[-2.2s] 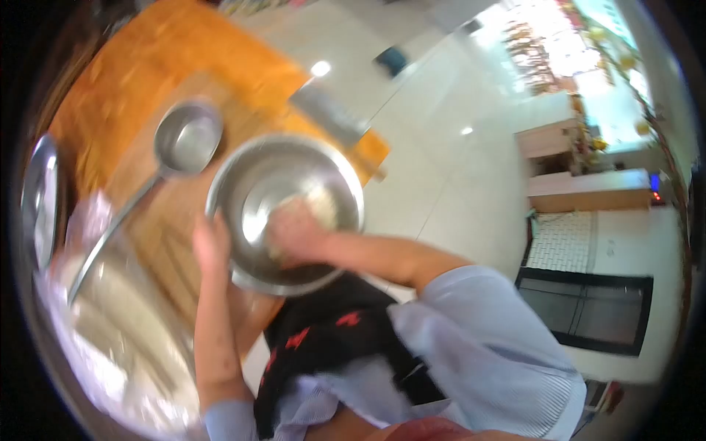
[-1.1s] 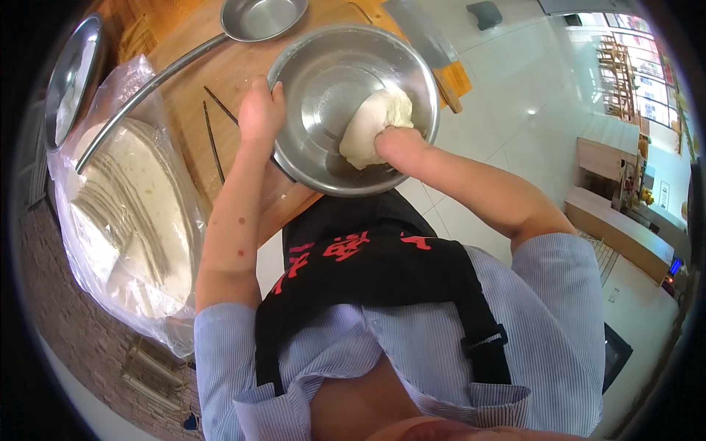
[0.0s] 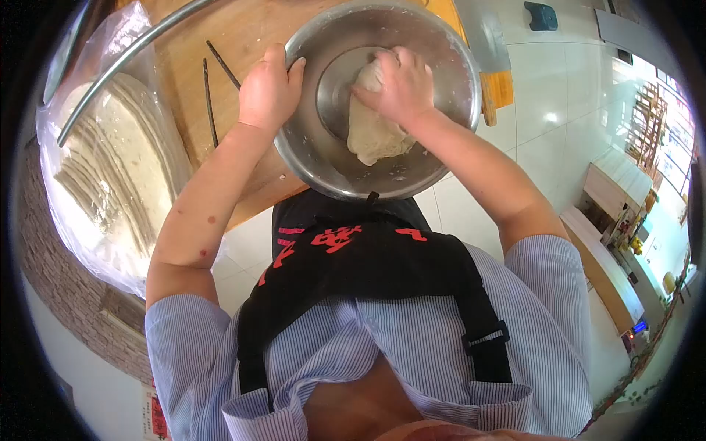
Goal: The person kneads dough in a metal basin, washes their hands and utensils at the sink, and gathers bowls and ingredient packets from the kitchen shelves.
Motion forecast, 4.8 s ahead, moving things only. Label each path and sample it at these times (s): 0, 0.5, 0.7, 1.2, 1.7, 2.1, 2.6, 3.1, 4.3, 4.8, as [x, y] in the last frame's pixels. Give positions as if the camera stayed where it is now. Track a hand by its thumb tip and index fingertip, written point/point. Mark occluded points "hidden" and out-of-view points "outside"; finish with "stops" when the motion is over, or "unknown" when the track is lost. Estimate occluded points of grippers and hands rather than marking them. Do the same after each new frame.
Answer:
steel mixing basin: [376, 101] [376, 118] [375, 115] [375, 116] [387, 115] [389, 104] [386, 115] [387, 113] [395, 97] [385, 103]
lump of dough: [378, 119] [382, 134] [379, 151] [373, 125] [383, 152] [379, 119] [381, 158] [387, 126] [392, 115] [379, 165]
right hand: [359, 88]/[380, 57] [379, 108]/[395, 95] [399, 177]/[399, 174] [367, 160]/[370, 153] [352, 137]/[356, 106] [333, 83]/[343, 77] [366, 157]/[375, 147] [381, 141]/[385, 139] [359, 65]/[375, 45] [393, 171]/[396, 160]

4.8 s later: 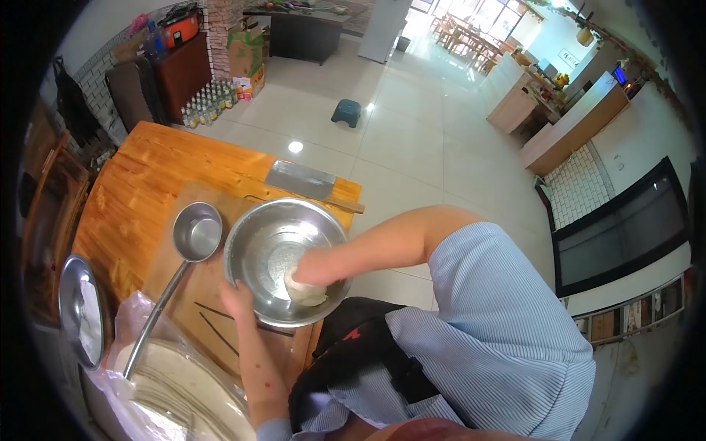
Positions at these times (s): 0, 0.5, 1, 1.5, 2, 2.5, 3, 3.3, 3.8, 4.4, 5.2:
lump of dough: [303, 286] [295, 272] [301, 271] [281, 278] [296, 291] [297, 275] [303, 278] [292, 271] [295, 275] [296, 281] [291, 269]
right hand: [311, 281]/[310, 276] [303, 291]/[301, 288] [280, 280]/[269, 261] [250, 266]/[255, 262] [304, 280]/[302, 277] [307, 283]/[308, 284] [300, 246]/[315, 235] [274, 253]/[278, 237] [273, 256]/[276, 248] [313, 295]/[313, 295] [277, 305]/[259, 293]

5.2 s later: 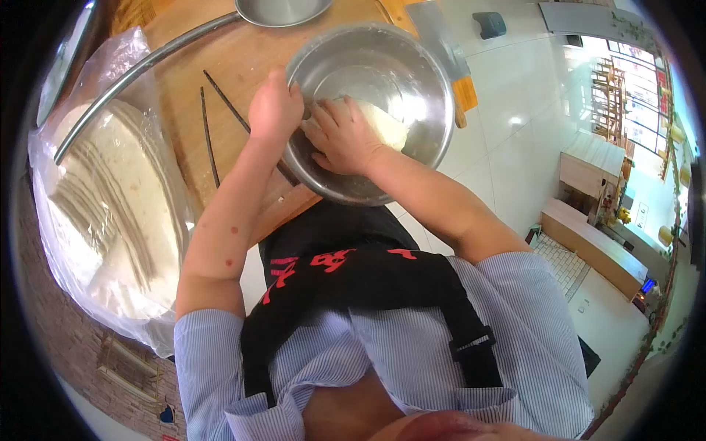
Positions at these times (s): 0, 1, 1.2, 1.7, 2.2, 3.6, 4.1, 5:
lump of dough: [373, 129] [392, 140] [382, 135] [383, 144] [369, 125] [373, 113] stops
pair of dark chopsticks: [219, 123] [219, 123] [219, 123] [219, 123] [219, 123] [219, 123] [219, 123] [244, 150]
left hand: [295, 90]/[283, 83] [295, 88]/[283, 80] [295, 85]/[282, 77] [296, 86]/[283, 84] [294, 84]/[281, 86] [298, 83]/[285, 79] [298, 84]/[283, 84] [248, 161]/[241, 152]
right hand: [316, 152]/[307, 123] [413, 167]/[412, 162] [394, 161]/[393, 160] [407, 155]/[424, 123] [351, 93]/[363, 80] [347, 130]/[335, 100] [392, 90]/[389, 56] [477, 171]/[481, 158]

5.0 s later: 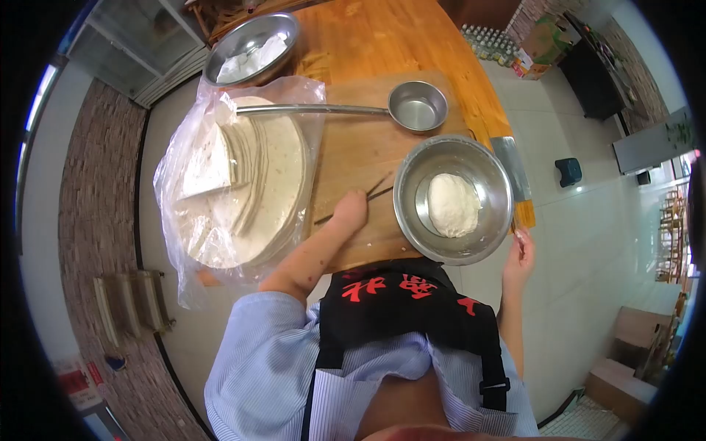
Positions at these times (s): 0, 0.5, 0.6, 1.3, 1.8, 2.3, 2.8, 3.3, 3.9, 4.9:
steel mixing basin: [453, 200] [453, 200] [453, 200] [455, 202] [474, 282] [424, 433] outside outside outside outside
lump of dough: [453, 205] [453, 205] [453, 205] [454, 207] [468, 285] [417, 431] outside outside outside outside
long-handled steel ladle: [377, 110] [377, 110] [377, 110] [397, 125] [397, 139] [446, 229] outside outside outside outside
pair of dark chopsticks: [359, 201] [335, 73] [337, 80] [348, 133] [358, 152] [400, 226] outside outside outside outside
left hand: [362, 203]/[360, 196] [328, 94]/[315, 84] [326, 98]/[318, 85] [343, 151]/[340, 149] [357, 177]/[355, 179] [375, 273]/[371, 271] outside outside outside outside
right hand: [514, 242]/[518, 231] [483, 277]/[508, 275] [478, 273]/[502, 275] [464, 254]/[465, 253] [452, 330]/[451, 330] outside/[380, 440] outside outside outside outside

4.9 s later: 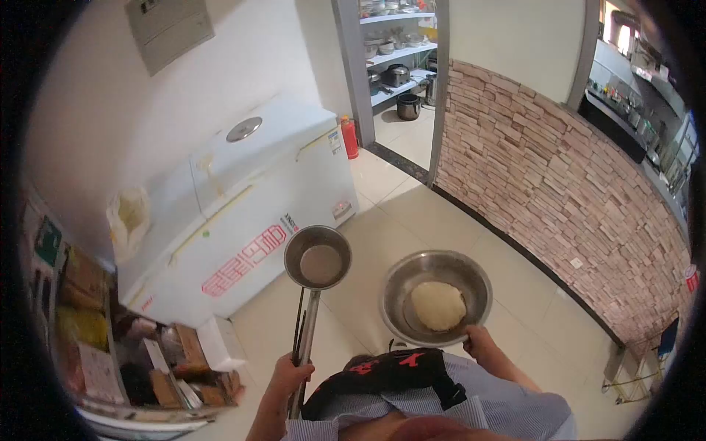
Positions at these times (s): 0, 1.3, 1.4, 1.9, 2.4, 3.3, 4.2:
steel mixing basin: [436, 298] [399, 86] [401, 83] [414, 76] [432, 87] [469, 87] [469, 87]
lump of dough: [438, 305] [400, 90] [402, 87] [413, 80] [432, 92] [469, 92] [469, 92]
long-handled steel ladle: [313, 300] [366, 68] [369, 67] [384, 60] [396, 56] [441, 48] [464, 34]
pair of dark chopsticks: [298, 334] [355, 70] [358, 68] [373, 58] [380, 58] [435, 48] [462, 34]
left hand: [312, 368]/[308, 367] [357, 77]/[356, 78] [360, 75]/[359, 75] [368, 64]/[369, 65] [379, 60]/[379, 61] [431, 50]/[430, 50] [462, 36]/[462, 37]
right hand: [463, 330]/[466, 333] [411, 96]/[412, 98] [411, 92]/[411, 93] [409, 84]/[409, 86] [420, 93]/[421, 94] [470, 84]/[468, 88] [497, 74]/[499, 76]

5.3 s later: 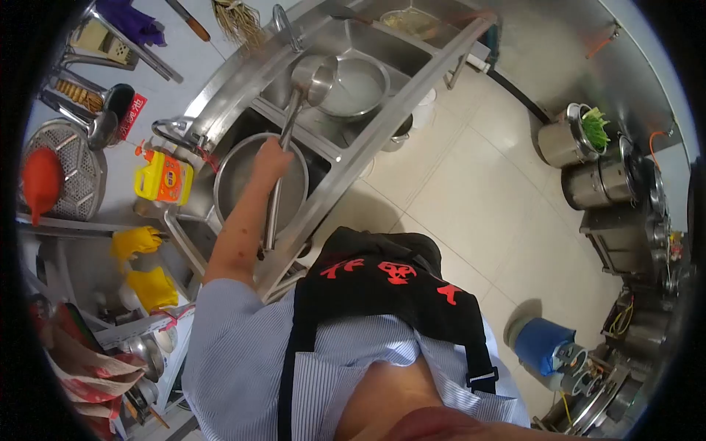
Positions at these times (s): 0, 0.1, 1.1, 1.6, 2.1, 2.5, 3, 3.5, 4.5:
long-handled steel ladle: [297, 101] [300, 87] [298, 369] outside outside outside [205, 424] [211, 407] [200, 436]
pair of dark chopsticks: [285, 132] [289, 111] [330, 374] outside outside [250, 429] outside [286, 439] [243, 420]
left hand: [286, 153]/[277, 144] [288, 142]/[279, 132] [367, 380]/[362, 374] [286, 440]/[291, 439] [239, 435]/[244, 432] [245, 424]/[250, 422] [266, 438]/[267, 436] [283, 434]/[284, 435] [244, 418]/[249, 418]
right hand: [459, 306]/[462, 301] [468, 300]/[470, 296] [333, 271]/[328, 271] [310, 433]/[308, 428] [250, 431]/[245, 426] [256, 434]/[250, 425] [225, 406]/[220, 400] [225, 400]/[225, 395] [217, 405]/[220, 403]

